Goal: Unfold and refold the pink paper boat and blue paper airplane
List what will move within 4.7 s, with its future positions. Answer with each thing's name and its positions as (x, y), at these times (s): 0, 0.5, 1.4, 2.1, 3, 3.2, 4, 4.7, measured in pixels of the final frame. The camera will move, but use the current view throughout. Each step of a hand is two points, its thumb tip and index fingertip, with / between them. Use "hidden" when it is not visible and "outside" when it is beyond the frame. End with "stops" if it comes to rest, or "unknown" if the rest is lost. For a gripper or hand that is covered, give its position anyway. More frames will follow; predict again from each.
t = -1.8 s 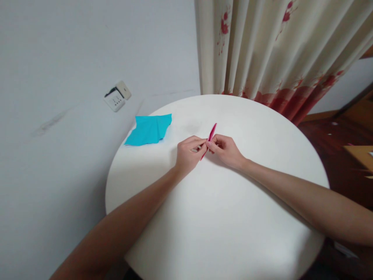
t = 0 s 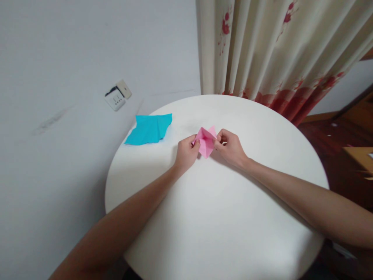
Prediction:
left hand: (199, 141)/(202, 147) (197, 139)/(205, 132) (212, 147)/(208, 149) (208, 141)/(207, 144) (200, 134)/(201, 138) (196, 132)/(198, 136) stops
right hand: (214, 141)/(218, 142) (217, 138)/(208, 135) (211, 140)/(214, 147) (206, 144)/(209, 149) (207, 144)/(211, 154) (209, 139)/(213, 150) stops

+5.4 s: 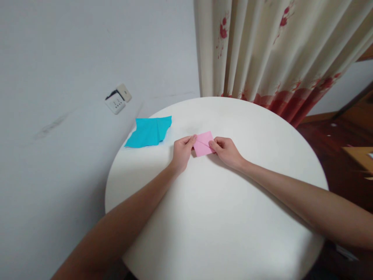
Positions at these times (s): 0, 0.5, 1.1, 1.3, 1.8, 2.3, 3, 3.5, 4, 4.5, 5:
pink folded paper: (203, 144) (207, 153) (204, 155) (204, 155) (204, 155) (203, 154) (207, 144) stops
left hand: (198, 136)/(198, 144) (205, 140)/(205, 148) (205, 140)/(203, 147) (204, 140)/(203, 148) (205, 140)/(203, 147) (205, 140)/(203, 147) (206, 142)/(204, 134) (206, 144)/(204, 141) stops

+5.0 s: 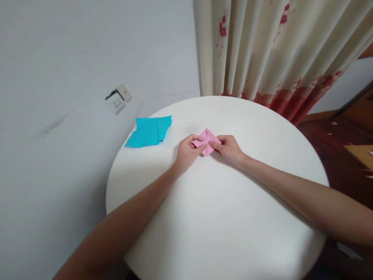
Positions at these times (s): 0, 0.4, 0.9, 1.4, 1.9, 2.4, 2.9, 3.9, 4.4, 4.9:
right hand: (209, 142)/(216, 150) (209, 142)/(216, 150) (209, 142)/(215, 150) (209, 141)/(216, 149) (209, 141)/(215, 150) (209, 142)/(215, 149) (209, 141)/(215, 150) (213, 134)/(217, 149) stops

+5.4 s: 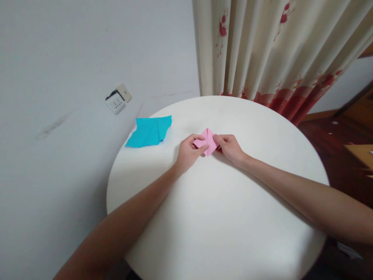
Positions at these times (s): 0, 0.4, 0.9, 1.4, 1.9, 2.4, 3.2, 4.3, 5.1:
pink folded paper: (207, 142) (208, 142) (208, 141) (207, 140) (208, 141) (209, 143) (207, 141) (211, 150) (208, 141)
left hand: (208, 146)/(204, 140) (206, 142)/(204, 140) (198, 138)/(203, 138) (200, 136)/(203, 137) (203, 138)/(203, 135) (206, 141)/(206, 136) (205, 142)/(206, 136) (215, 150)/(214, 153) (210, 148)/(207, 134)
right hand: (213, 134)/(218, 148) (212, 134)/(218, 148) (215, 138)/(215, 136) (216, 137)/(211, 137) (214, 135)/(213, 136) (214, 136)/(212, 137) (211, 140)/(210, 136) (214, 133)/(219, 147) (211, 136)/(216, 146)

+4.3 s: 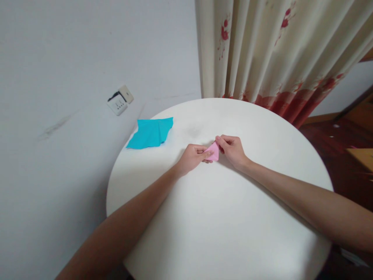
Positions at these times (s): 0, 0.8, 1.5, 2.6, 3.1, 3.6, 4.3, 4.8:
pink folded paper: (212, 152) (209, 143) (207, 140) (210, 148) (211, 147) (209, 147) (210, 142) (216, 136)
left hand: (216, 152)/(215, 155) (212, 150)/(208, 137) (209, 148)/(205, 134) (213, 151)/(211, 155) (212, 151)/(211, 154) (212, 148)/(212, 152) (207, 142)/(207, 148) (204, 140)/(205, 146)
right hand: (216, 135)/(220, 149) (213, 138)/(218, 149) (210, 144)/(215, 154) (210, 143)/(214, 150) (220, 132)/(218, 139) (210, 145)/(211, 148) (209, 145)/(214, 153) (217, 134)/(220, 146)

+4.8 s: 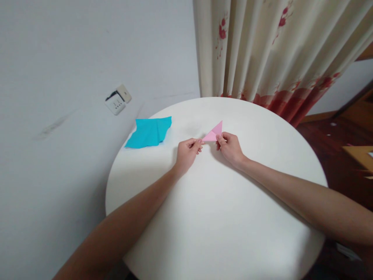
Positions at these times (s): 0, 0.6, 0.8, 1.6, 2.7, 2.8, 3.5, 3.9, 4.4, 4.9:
pink folded paper: (214, 135) (203, 145) (204, 147) (206, 144) (208, 141) (208, 142) (206, 144) (209, 148) (208, 146) (209, 144)
left hand: (202, 139)/(204, 145) (207, 142)/(200, 153) (208, 143)/(207, 148) (199, 136)/(202, 138) (207, 143)/(210, 140) (208, 144)/(211, 139) (206, 141)/(210, 141) (203, 144)/(210, 142) (210, 147)/(204, 134) (210, 143)/(208, 151)
right hand: (215, 133)/(218, 144) (206, 144)/(213, 153) (208, 142)/(212, 150) (209, 141)/(214, 149) (210, 139)/(214, 146) (210, 138)/(213, 146) (211, 138)/(211, 144) (211, 141)/(209, 142) (208, 142)/(211, 145) (209, 141)/(215, 147)

